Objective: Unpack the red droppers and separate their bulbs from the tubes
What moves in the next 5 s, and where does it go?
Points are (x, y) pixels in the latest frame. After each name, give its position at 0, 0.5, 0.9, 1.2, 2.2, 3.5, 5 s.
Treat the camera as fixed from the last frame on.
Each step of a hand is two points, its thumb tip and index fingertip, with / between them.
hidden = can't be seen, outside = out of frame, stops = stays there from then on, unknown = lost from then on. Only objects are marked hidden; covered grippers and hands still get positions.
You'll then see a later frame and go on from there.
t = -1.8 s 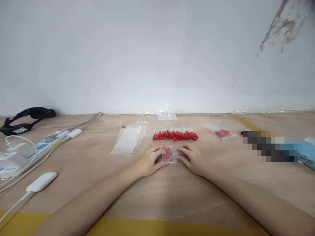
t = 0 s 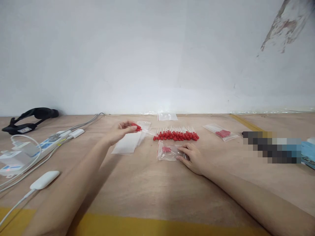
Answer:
clear zip bag: (170, 152) (170, 152) (170, 152) (170, 153) (169, 153) (170, 155) (127, 142)
clear zip bag: (221, 132) (221, 132) (221, 132) (221, 132) (221, 132) (221, 132) (213, 169)
bunch of red droppers: (140, 129) (150, 132) (153, 134) (153, 135) hidden hidden hidden
bunch of red droppers: (168, 150) (168, 150) (168, 150) (167, 152) (152, 140) (151, 135) (151, 135)
bunch of red droppers: (222, 134) (222, 134) (222, 134) (222, 134) (222, 134) (222, 134) (213, 171)
bunch of red droppers: (227, 132) (227, 132) (227, 132) (227, 132) (227, 132) (227, 132) (205, 164)
left hand: (138, 127)/(138, 127) (152, 135)/(154, 133) (149, 138)/(153, 130) (160, 151)/(163, 150) (150, 140)/(149, 137) (164, 160)/(169, 148) (124, 130)/(125, 124)
right hand: (178, 157)/(177, 150) (178, 157)/(177, 149) (179, 157)/(177, 149) (178, 157)/(175, 150) (180, 156)/(177, 151) (178, 160)/(173, 148) (199, 155)/(208, 165)

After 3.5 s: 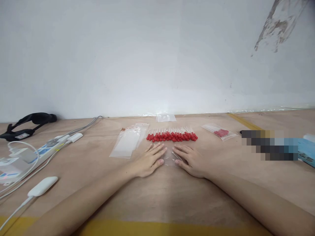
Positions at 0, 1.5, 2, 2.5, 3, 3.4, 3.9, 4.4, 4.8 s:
clear zip bag: (169, 157) (126, 145) stops
clear zip bag: (220, 132) (212, 169) (171, 167) (174, 163) stops
bunch of red droppers: (220, 134) (213, 171) (166, 168) (168, 168) (169, 168) (169, 167) (169, 168) (170, 166) (169, 165)
bunch of red droppers: (225, 132) (204, 164) (164, 159) (167, 160) hidden hidden hidden hidden (168, 157)
left hand: (163, 162)/(168, 149) (123, 133)/(124, 127) (148, 145)/(150, 144) (166, 161)/(159, 151) (165, 161)/(158, 146) (162, 160)/(159, 147) (164, 159)/(159, 147) (159, 159)/(161, 156) (159, 159)/(165, 158)
right hand: (177, 162)/(172, 149) (198, 156)/(207, 166) (164, 159)/(162, 160) (170, 178)/(164, 155) (167, 156)/(158, 154) (165, 157)/(160, 160) (165, 157)/(162, 160) (168, 156)/(164, 157) (178, 156)/(177, 154)

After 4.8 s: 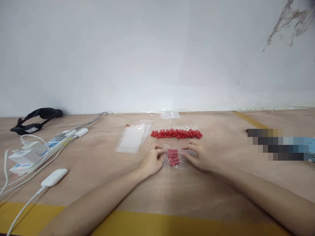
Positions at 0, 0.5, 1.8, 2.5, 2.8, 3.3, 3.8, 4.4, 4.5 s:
bunch of red droppers: (174, 161) (174, 159) (174, 153) (174, 154) (173, 152) (173, 155) (173, 153) (170, 152) (169, 151)
left hand: (163, 155)/(169, 154) (171, 158)/(169, 157) (172, 154)/(173, 151) (174, 158)/(176, 151) (175, 155)/(174, 149) (174, 156)/(172, 147) (174, 158)/(172, 149) (172, 157)/(172, 147) (171, 155)/(171, 148)
right hand: (183, 153)/(182, 150) (185, 159)/(182, 152) stops

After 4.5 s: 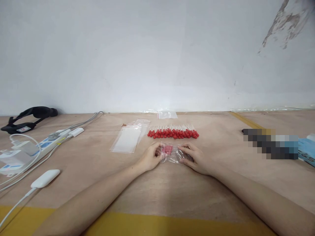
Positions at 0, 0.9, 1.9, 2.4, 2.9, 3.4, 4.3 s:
bunch of red droppers: (165, 151) (156, 145) (155, 151) (154, 150) (152, 150) (143, 142) (153, 129)
left hand: (167, 155)/(167, 149) (160, 148)/(158, 144) (157, 154)/(160, 149) (154, 151)/(155, 148) (152, 152)/(153, 150) (143, 146)/(143, 143) (151, 132)/(155, 127)

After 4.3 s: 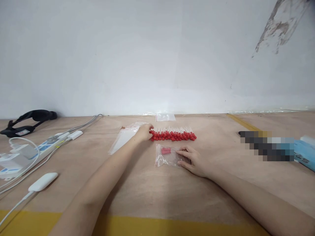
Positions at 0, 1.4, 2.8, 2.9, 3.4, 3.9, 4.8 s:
bunch of red droppers: (167, 151) (167, 151) (163, 156) (162, 156) (146, 146) (149, 125) (146, 129)
left hand: (150, 135)/(154, 130) (146, 137)/(147, 134) (165, 159)/(163, 158) (163, 158)/(163, 156) (144, 146)/(146, 145) (153, 124)/(156, 123) (148, 128)/(149, 126)

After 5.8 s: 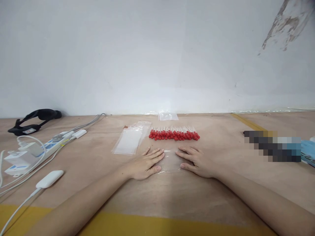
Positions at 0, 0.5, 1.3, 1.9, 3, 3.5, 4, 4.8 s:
clear zip bag: (170, 161) (169, 160) (129, 140) stops
left hand: (160, 169)/(167, 154) (161, 153)/(161, 147) (125, 142)/(122, 138) (145, 138)/(147, 136) (163, 153)/(164, 149) (168, 158)/(170, 148) (169, 154)/(167, 155) (168, 155)/(165, 158)
right hand: (182, 166)/(176, 152) (184, 165)/(177, 152) (184, 162)/(179, 153) (184, 162)/(179, 151) (175, 157)/(171, 142) (173, 154)/(170, 152) (171, 155)/(171, 156) (175, 156)/(173, 156)

